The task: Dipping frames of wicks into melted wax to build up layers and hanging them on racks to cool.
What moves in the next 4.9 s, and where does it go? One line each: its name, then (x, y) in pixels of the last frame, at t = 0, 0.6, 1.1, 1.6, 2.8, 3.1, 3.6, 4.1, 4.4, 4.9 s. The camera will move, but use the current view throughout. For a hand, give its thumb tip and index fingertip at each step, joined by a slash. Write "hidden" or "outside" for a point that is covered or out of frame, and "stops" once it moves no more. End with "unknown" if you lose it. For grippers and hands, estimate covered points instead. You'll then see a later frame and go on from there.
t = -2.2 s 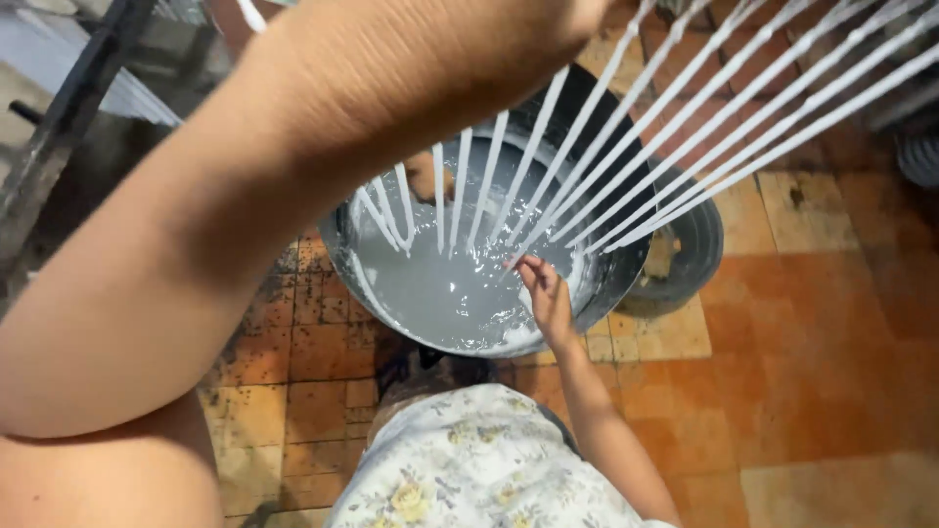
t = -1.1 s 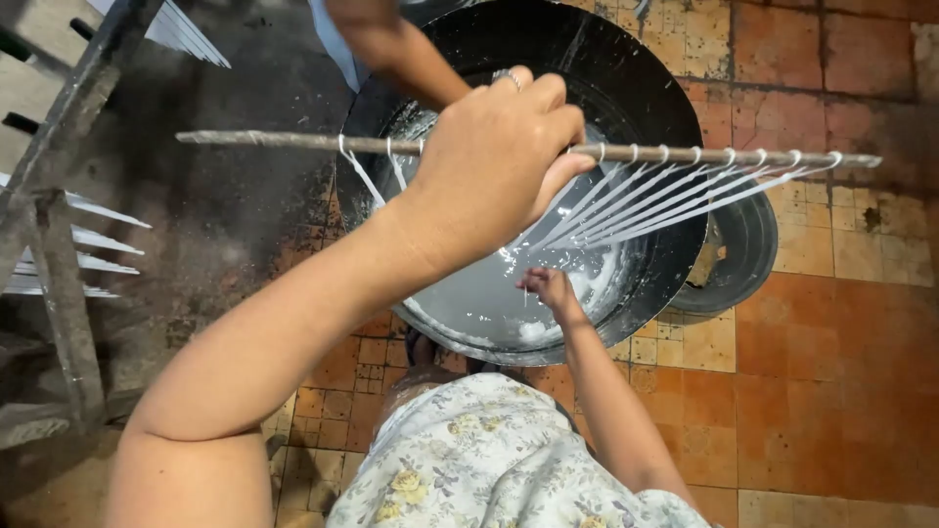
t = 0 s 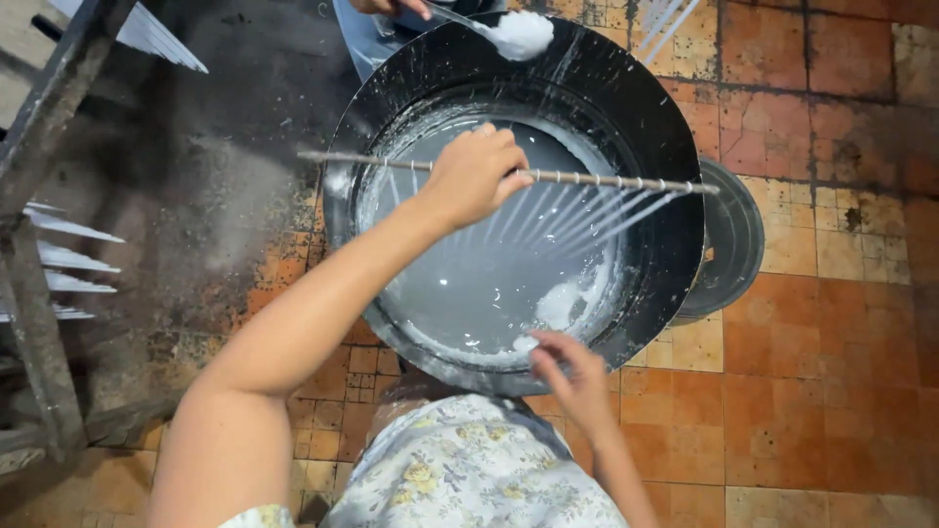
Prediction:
wooden rod with wax-coated wicks: (508, 198) (490, 193) (482, 239) (481, 242) (493, 183) (498, 189) (512, 226) (520, 257) (528, 272) (539, 285)
left hand: (531, 180)/(518, 173) (493, 214)/(484, 209) (483, 254)/(478, 252) (484, 252)/(477, 250) (506, 172)/(494, 163) (520, 173)/(505, 160) (557, 198)/(538, 169) (572, 231)/(560, 168) (567, 245)/(553, 227) (568, 261)/(550, 234)
right hand: (532, 355)/(529, 341) (518, 341)/(516, 323) (516, 322)/(518, 310) (516, 312)/(518, 306) (530, 318)/(532, 303) (604, 208)/(607, 192) (608, 210)/(602, 184) (619, 235)/(616, 217) (621, 257)/(617, 240) (631, 284)/(631, 267)

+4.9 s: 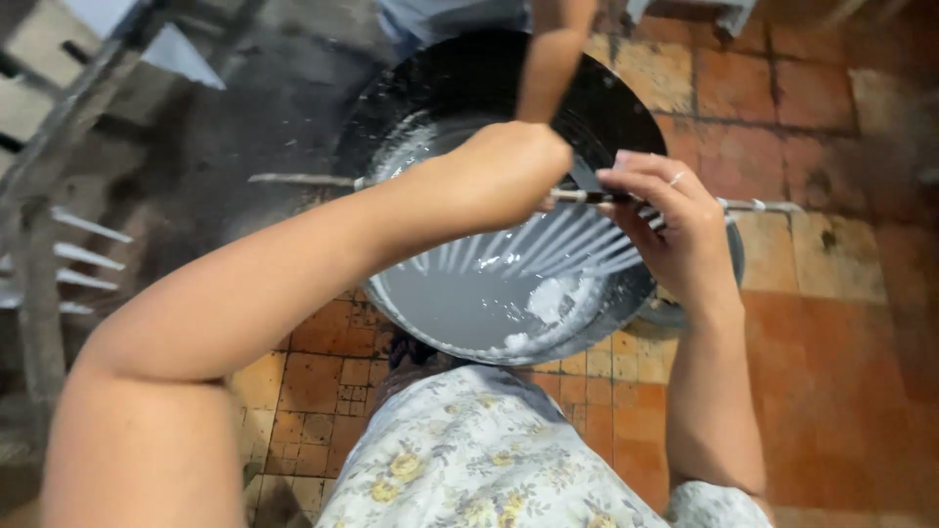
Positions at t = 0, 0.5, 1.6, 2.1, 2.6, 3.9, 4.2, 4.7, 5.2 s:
wooden rod with wax-coated wicks: (528, 220) (515, 223) (473, 162) (462, 233) (460, 247) (488, 200) (496, 160) (525, 79) (513, 82)
left hand: (555, 210)/(538, 185) (533, 215)/(513, 202) (483, 157)/(483, 164) (450, 246)/(464, 243) (447, 255)/(462, 255) (482, 177)/(478, 180) (492, 125)/(495, 128) outside/(502, 1) outside/(485, 1)
right hand: (605, 199)/(604, 179) (663, 261)/(654, 265) (524, 301)/(530, 291) (523, 285)/(526, 279) (521, 279)/(525, 274) (537, 302)/(539, 292) (631, 249)/(634, 241) (738, 161)/(750, 161) (814, 126)/(748, 111)

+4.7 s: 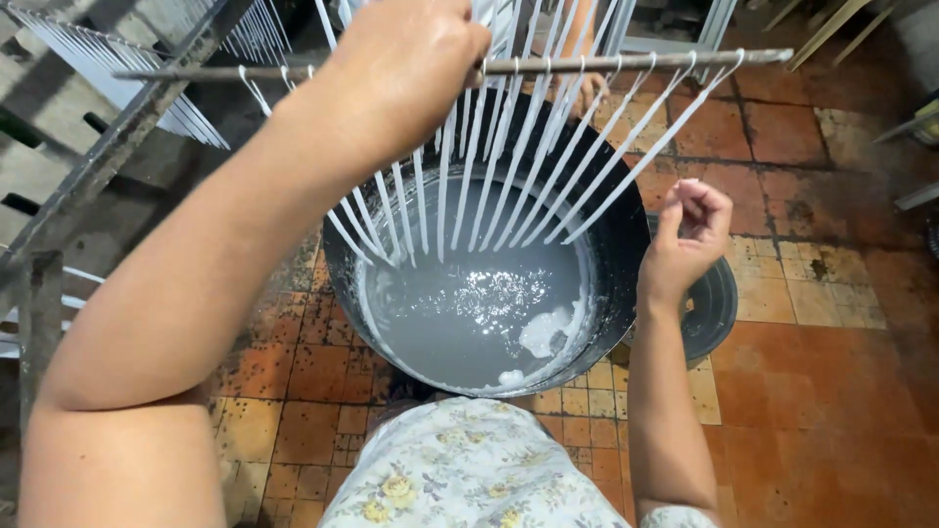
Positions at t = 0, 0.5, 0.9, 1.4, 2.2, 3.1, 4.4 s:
wooden rod with wax-coated wicks: (477, 132) (463, 135) (470, 150) (475, 146) (458, 156) (467, 224) (479, 177)
left hand: (448, 69)/(452, 73) (440, 64)/(434, 74) (458, 88)/(439, 92) (461, 84)/(443, 89) (457, 114)/(454, 115) (469, 215)/(468, 219) (497, 126)/(504, 117)
right hand: (674, 194)/(682, 193) (724, 160)/(672, 151) (732, 151)/(657, 174) (699, 181)/(644, 188) (517, 340)/(513, 326) (511, 331)/(512, 320) (534, 134)/(525, 124)

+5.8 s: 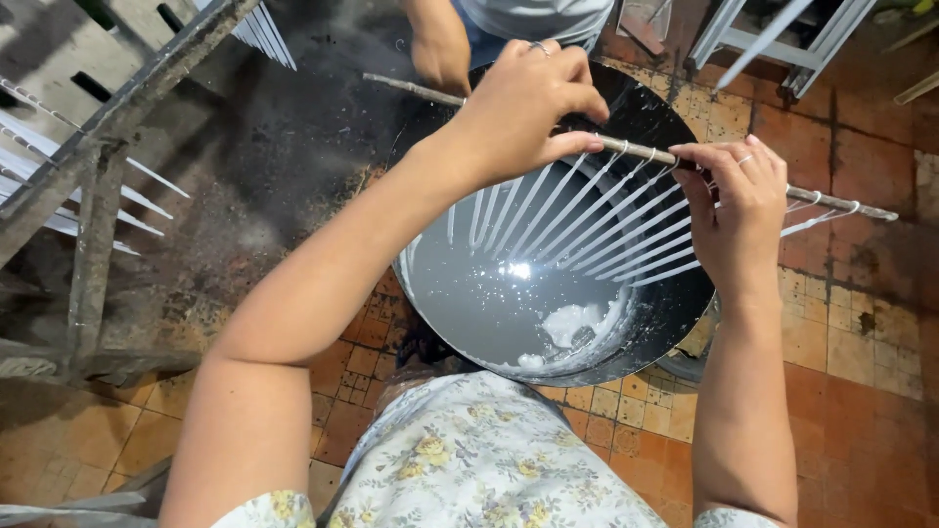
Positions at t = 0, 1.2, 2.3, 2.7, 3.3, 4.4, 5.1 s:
wooden rod with wax-coated wicks: (602, 183) (551, 214) (561, 217) (567, 224) (563, 214) (531, 176) (501, 253)
left hand: (600, 145)/(597, 120) (460, 304)/(453, 310) (526, 280)/(523, 275) (571, 210)/(563, 197) (574, 197)/(561, 186) (525, 185)/(525, 183) (487, 266)/(501, 262)
right hand: (681, 164)/(678, 151) (616, 207)/(612, 194) (615, 210)/(611, 197) (615, 218)/(610, 202) (856, 284)/(875, 276) (578, 315)/(585, 307) (577, 305)/(582, 298)

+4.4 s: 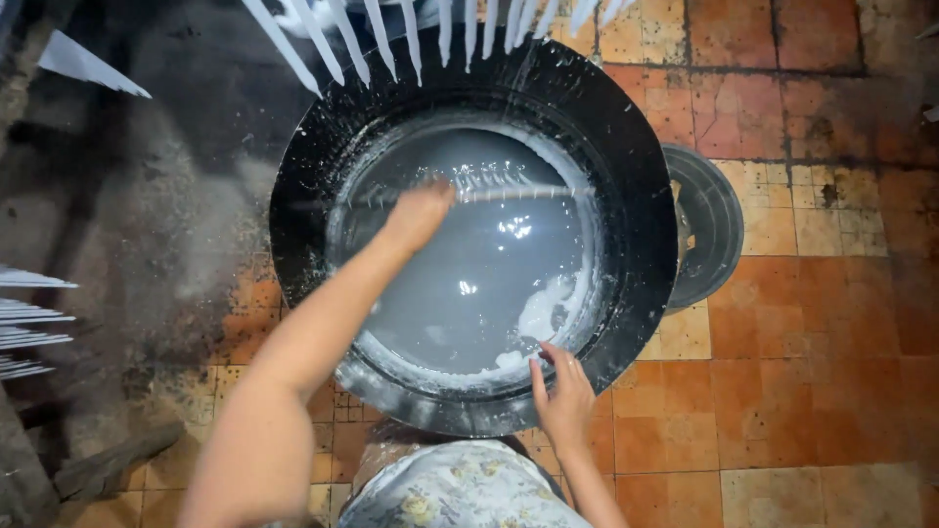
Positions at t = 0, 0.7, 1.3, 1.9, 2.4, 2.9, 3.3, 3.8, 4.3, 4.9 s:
wooden rod with wax-coated wicks: (448, 191) (448, 259) (447, 256) (459, 237) (483, 295) (511, 322) (547, 397) (540, 422) (531, 402) (538, 400)
left hand: (444, 203)/(443, 201) (437, 277)/(450, 269) (433, 275)/(447, 267) (460, 214)/(453, 218) (489, 216)/(467, 235) (496, 243)/(464, 255) (514, 321)/(465, 343) (512, 351)/(462, 367) (490, 335)/(454, 351) (507, 331)/(468, 344)
right hand: (533, 362)/(539, 347) (531, 345)/(534, 335) (531, 347)/(532, 338) (539, 374)/(544, 357) (763, 347)/(765, 327) (763, 383)/(771, 411) (753, 363)/(771, 351) (743, 331)/(794, 309) (747, 352)/(773, 337) (733, 332)/(765, 332)

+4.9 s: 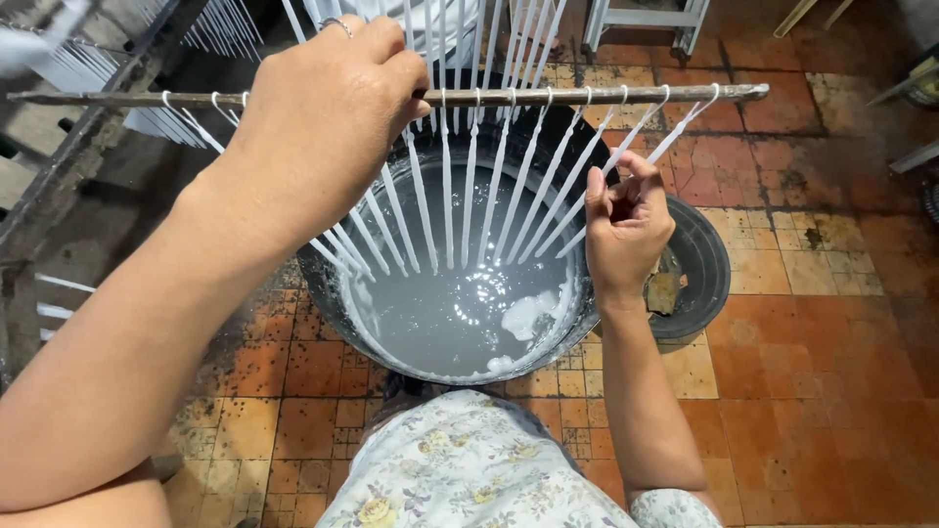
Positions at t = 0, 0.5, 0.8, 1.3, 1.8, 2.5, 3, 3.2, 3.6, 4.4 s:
wooden rod with wax-coated wicks: (445, 158) (443, 153) (440, 153) (440, 153) (440, 150) (433, 169) (438, 235) (439, 260) (439, 273) (439, 273)
left hand: (419, 96)/(395, 98) (414, 93)/(391, 93) (410, 93)/(390, 94) (408, 94)/(392, 90) (407, 90)/(392, 91) (430, 149)/(426, 149) (431, 245)/(432, 244) (424, 276)/(435, 269) (429, 289)/(440, 283) (421, 289)/(438, 283)
right hand: (597, 171)/(614, 163) (601, 167)/(616, 156) (600, 164)/(607, 160) (601, 164)/(606, 163) (599, 190)/(611, 182) (507, 322)/(512, 327) (507, 314)/(508, 319) (506, 301)/(504, 308) (505, 297)/(503, 303) (512, 313)/(514, 318)

